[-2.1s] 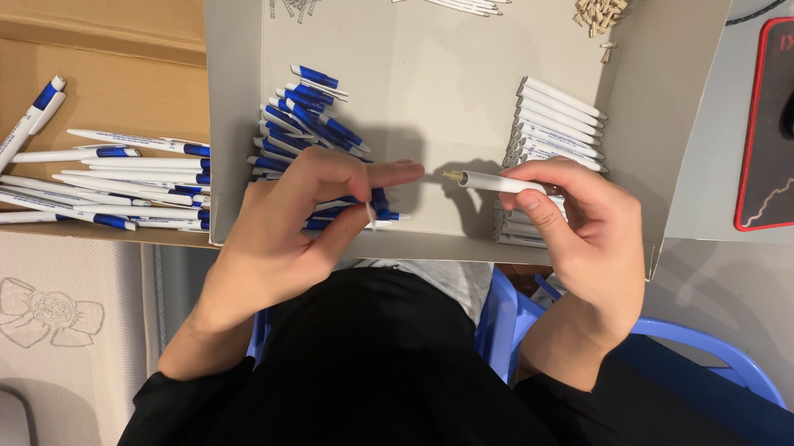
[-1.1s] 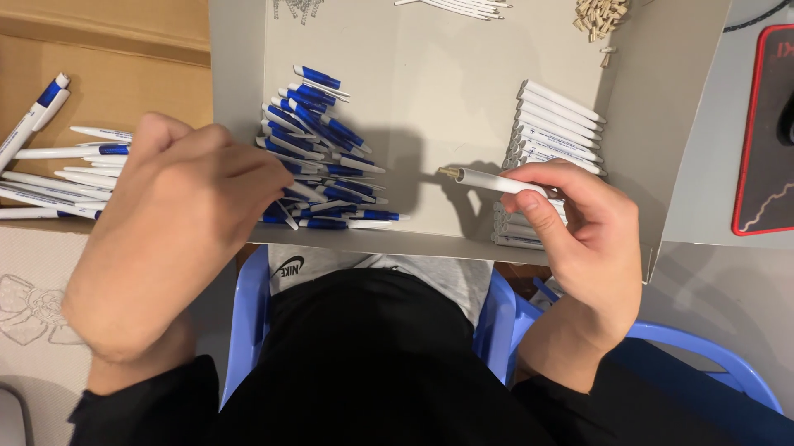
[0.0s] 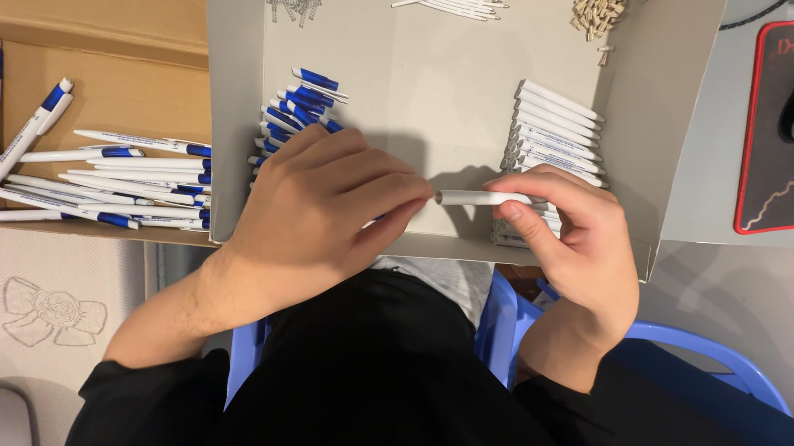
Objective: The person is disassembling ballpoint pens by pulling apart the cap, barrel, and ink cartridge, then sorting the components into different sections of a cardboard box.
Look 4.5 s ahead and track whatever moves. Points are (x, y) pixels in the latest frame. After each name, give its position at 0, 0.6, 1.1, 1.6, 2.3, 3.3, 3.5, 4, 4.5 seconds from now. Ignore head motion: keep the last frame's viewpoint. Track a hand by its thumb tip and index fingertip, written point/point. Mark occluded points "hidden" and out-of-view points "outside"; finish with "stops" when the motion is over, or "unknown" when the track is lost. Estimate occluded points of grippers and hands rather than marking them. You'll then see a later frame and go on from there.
white pen barrel: (491, 198) (472, 205) (455, 222) (464, 224) (534, 222) (559, 197) (560, 198) hidden hidden
thin white ink cartridge: hidden (414, 200) (397, 224) (397, 224) (397, 219) (371, 208) (373, 209) (408, 229) (361, 208)
small metal spring: hidden hidden hidden hidden (461, 218) (442, 203) (444, 204) (480, 229) (474, 195)
left hand: (422, 188)/(422, 197) (385, 199)/(377, 209) (395, 216)/(388, 216) (376, 208)/(370, 221) (314, 216)/(313, 216) (286, 202)/(282, 204) (285, 203)/(284, 205) (316, 221)/(313, 219) (287, 208)/(282, 204)
right hand: (502, 201)/(492, 193) (488, 210)/(473, 194) (470, 229)/(452, 209) (479, 231)/(462, 213) (554, 228)/(537, 213) (577, 202)/(579, 194) (578, 202)/(579, 192) (498, 230)/(493, 217) (486, 205)/(484, 201)

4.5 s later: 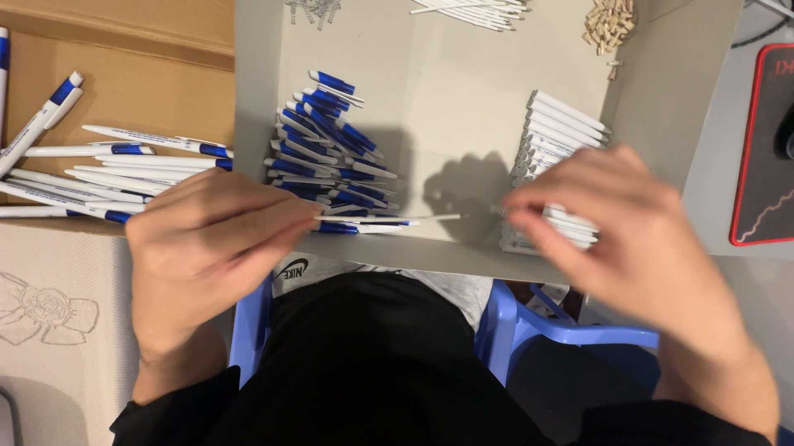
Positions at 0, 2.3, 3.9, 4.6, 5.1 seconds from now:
blue pen cap with white clip: (213, 150) (213, 150) (213, 150) (293, 189) (380, 232)
white pen barrel: (141, 136) (141, 136) (141, 136) (124, 82) (483, 238)
left hand: (314, 217)/(311, 213) (315, 193)/(310, 157) (117, 143)/(127, 126) (110, 99)/(102, 78) (416, 237)/(404, 219)

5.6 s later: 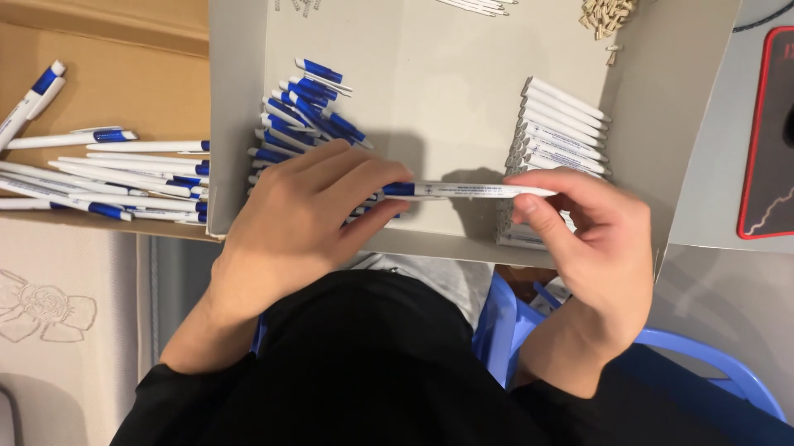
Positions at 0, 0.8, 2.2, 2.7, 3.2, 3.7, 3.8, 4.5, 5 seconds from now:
blue pen cap with white clip: (395, 190) (395, 192) (411, 197) (405, 215) (398, 196) stops
white pen barrel: (484, 191) (478, 195) (491, 202) (485, 211) stops
left hand: (406, 199)/(401, 180) (398, 189)/(399, 178) (407, 204)/(411, 177) (403, 219)/(382, 212) (396, 205)/(396, 187) (395, 201)/(392, 186) stops
right hand: (520, 194)/(513, 185) (537, 186)/(532, 241) (526, 203)/(516, 229) (521, 209)/(517, 231) (531, 195)/(516, 236) (536, 195)/(526, 234) (530, 194)/(528, 240) (517, 208)/(517, 223) (525, 202)/(517, 237)

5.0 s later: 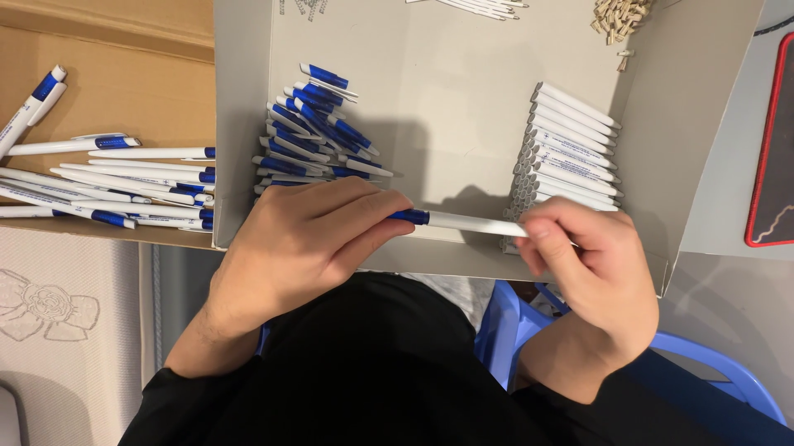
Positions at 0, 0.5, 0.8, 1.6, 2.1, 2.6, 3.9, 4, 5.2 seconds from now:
blue pen cap with white clip: (409, 217) (410, 216) (410, 214) (412, 217) (414, 217) (417, 218) (398, 190) (392, 188) (416, 203)
white pen barrel: (494, 227) (495, 226) (496, 220) (497, 227) (497, 227) (500, 229) (505, 202) (499, 199) (451, 185)
left hand: (404, 220)/(401, 208) (404, 221)/(401, 209) (403, 218)/(400, 207) (404, 223)/(403, 208) (404, 222)/(401, 209) (404, 222)/(404, 206) (393, 208)/(390, 174) (390, 203)/(395, 168) (388, 204)/(413, 181)
right hand: (535, 217)/(526, 251) (542, 213)/(524, 257) (523, 228)/(526, 229) (534, 218)/(513, 246) (532, 222)/(506, 232) (521, 231)/(500, 221) (516, 220)/(509, 209) (507, 224)/(506, 223) (444, 227)/(408, 191)

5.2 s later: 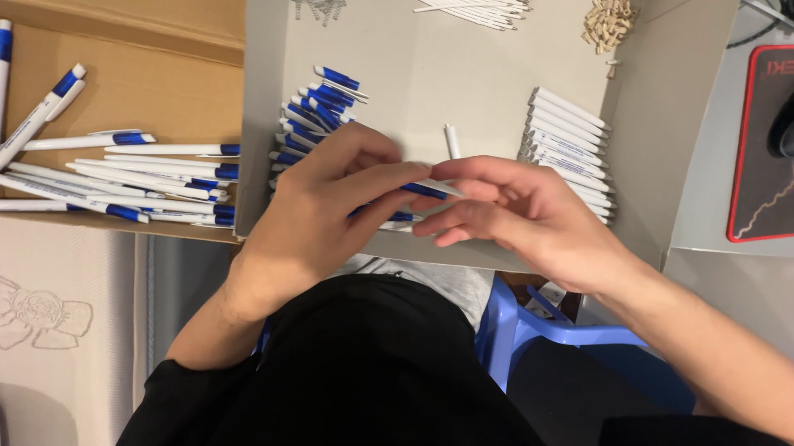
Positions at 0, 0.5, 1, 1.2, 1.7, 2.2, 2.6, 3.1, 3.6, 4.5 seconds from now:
blue pen cap with white clip: (428, 188) (421, 182) (418, 173) (409, 170) (352, 130) (352, 164) (319, 185) (328, 185) hidden hidden
small beige pen plunger: hidden hidden hidden (428, 185) (456, 187) (533, 174) (526, 172) (582, 71) hidden hidden
left hand: (404, 188)/(428, 165) (411, 186)/(409, 168) (387, 171)/(400, 156) (380, 164)/(394, 154) (329, 145)/(321, 131) (315, 162)/(331, 160) (279, 168)/(273, 213) (304, 172)/(291, 198) (323, 192)/(297, 215) (389, 196)/(381, 195)
right hand: (457, 209)/(421, 177) (445, 193)/(419, 179) (440, 191)/(415, 169) (439, 195)/(415, 170) (469, 188)/(454, 187) (540, 184)/(528, 170) (538, 185)/(526, 173) (600, 79)/(593, 74) (648, 16)/(635, 27) (462, 164)/(482, 176)

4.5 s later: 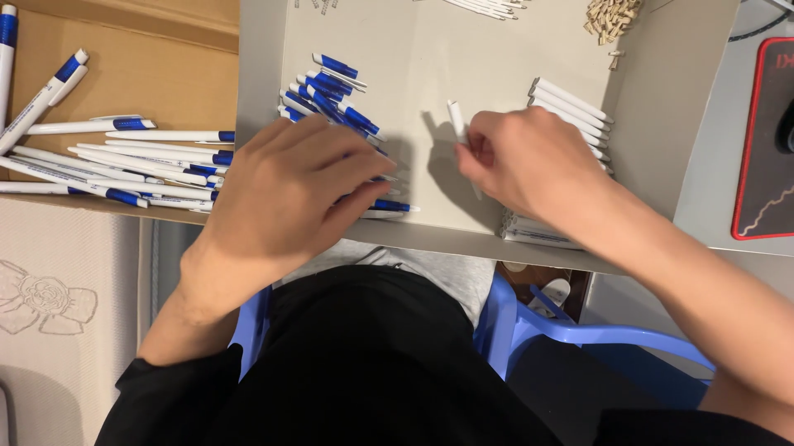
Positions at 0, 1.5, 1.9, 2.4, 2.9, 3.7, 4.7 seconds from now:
white pen barrel: (463, 139) (534, 153) (552, 141) (558, 135) (599, 152) (572, 170) hidden
thin white ink cartridge: hidden (449, 157) (445, 133) (458, 149) (463, 144) (463, 162) (492, 199)
small metal spring: hidden hidden (480, 136) (493, 155) (503, 144) (502, 159) (531, 209)
left hand: (388, 177)/(380, 177) (391, 149)/(406, 136) (368, 118)/(386, 116) (384, 132)/(400, 129) (388, 138)/(403, 133) (389, 164)/(409, 160) (420, 172)/(426, 178)
right hand: (464, 152)/(484, 164) (535, 171)/(527, 160) (551, 162)/(550, 155) (547, 161)/(542, 153) (617, 161)/(610, 153) (585, 180)/(582, 168) (576, 203)/(539, 203)

